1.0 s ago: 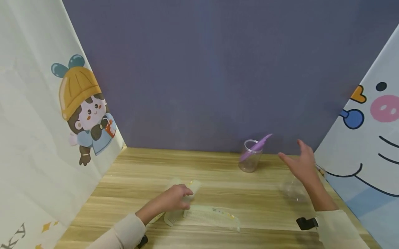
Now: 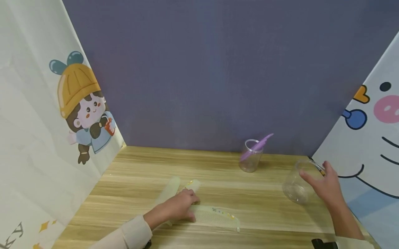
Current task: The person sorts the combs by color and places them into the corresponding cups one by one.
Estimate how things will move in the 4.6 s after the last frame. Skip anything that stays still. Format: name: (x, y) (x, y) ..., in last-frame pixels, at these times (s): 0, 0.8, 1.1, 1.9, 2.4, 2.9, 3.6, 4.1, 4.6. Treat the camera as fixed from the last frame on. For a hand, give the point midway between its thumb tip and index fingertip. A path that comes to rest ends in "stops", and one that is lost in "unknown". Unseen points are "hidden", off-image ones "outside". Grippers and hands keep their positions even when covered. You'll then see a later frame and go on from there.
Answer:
pale green comb: (213, 216) (212, 216) (212, 217) (213, 211) (212, 209) (215, 203) (222, 191) (235, 179) (248, 168)
left hand: (199, 214) (196, 216) (194, 216) (197, 207) (197, 202) (202, 196) (209, 183) (221, 172) (234, 162)
right hand: (319, 167) (320, 175) stops

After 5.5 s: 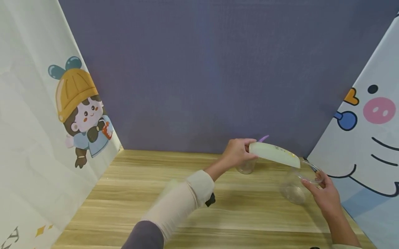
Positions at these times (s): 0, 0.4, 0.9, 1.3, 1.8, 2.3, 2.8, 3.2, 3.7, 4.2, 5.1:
pale green comb: (274, 154) (282, 159) (287, 162) (297, 168) (300, 178) stops
left hand: (261, 151) (272, 153) (281, 156) (289, 157) (274, 162) (248, 173) (215, 179) (197, 187) (180, 203) (176, 211) (173, 220)

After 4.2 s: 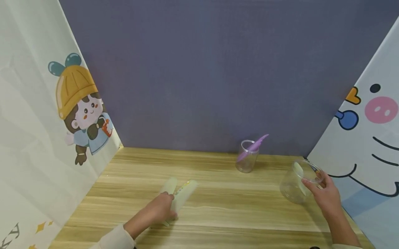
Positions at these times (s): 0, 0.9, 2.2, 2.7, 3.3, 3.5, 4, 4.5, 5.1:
pale green comb: (180, 199) (182, 201) (184, 202) (188, 201) (192, 193) (194, 191) (199, 184) (200, 183) (202, 179)
left hand: (176, 209) (173, 217) (170, 223) (170, 213) (179, 198) (181, 194) (188, 185) (190, 187) (192, 179)

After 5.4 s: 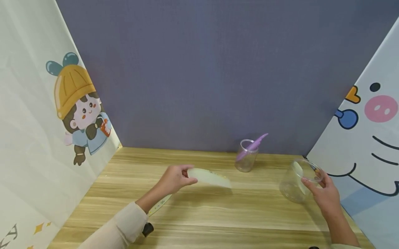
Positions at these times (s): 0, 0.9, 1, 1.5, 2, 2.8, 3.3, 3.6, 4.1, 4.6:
pale green comb: (208, 177) (241, 162) (244, 161) (264, 157) (280, 155) (287, 154) (296, 158) (300, 172) stops
left hand: (197, 176) (227, 160) (231, 159) (250, 155) (267, 151) (279, 147) (287, 145) (285, 146) (269, 155) (251, 161)

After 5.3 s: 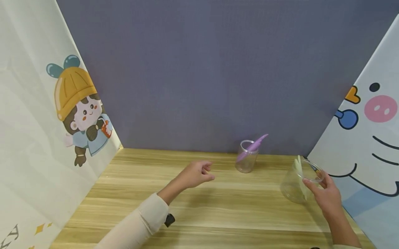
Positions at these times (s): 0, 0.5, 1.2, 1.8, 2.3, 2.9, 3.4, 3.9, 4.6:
pale green comb: (159, 198) (159, 198) (159, 198) (160, 199) (161, 199) (160, 198) (167, 195) (167, 194) (170, 191)
left hand: (216, 172) (189, 184) (159, 198) (147, 217) (144, 219) (141, 214) (149, 209) (151, 215) (152, 206)

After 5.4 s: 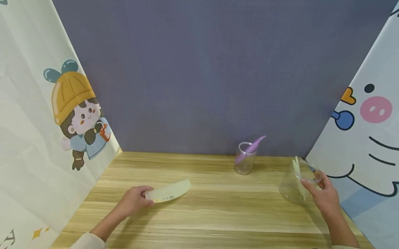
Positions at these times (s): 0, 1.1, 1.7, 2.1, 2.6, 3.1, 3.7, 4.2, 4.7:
pale green comb: (167, 192) (191, 178) (214, 166) (227, 163) (247, 159) (265, 158) (282, 159) (289, 159) (300, 165)
left hand: (153, 199) (177, 180) (200, 168) (213, 162) (231, 158) (249, 155) (269, 153) (282, 149) (288, 143)

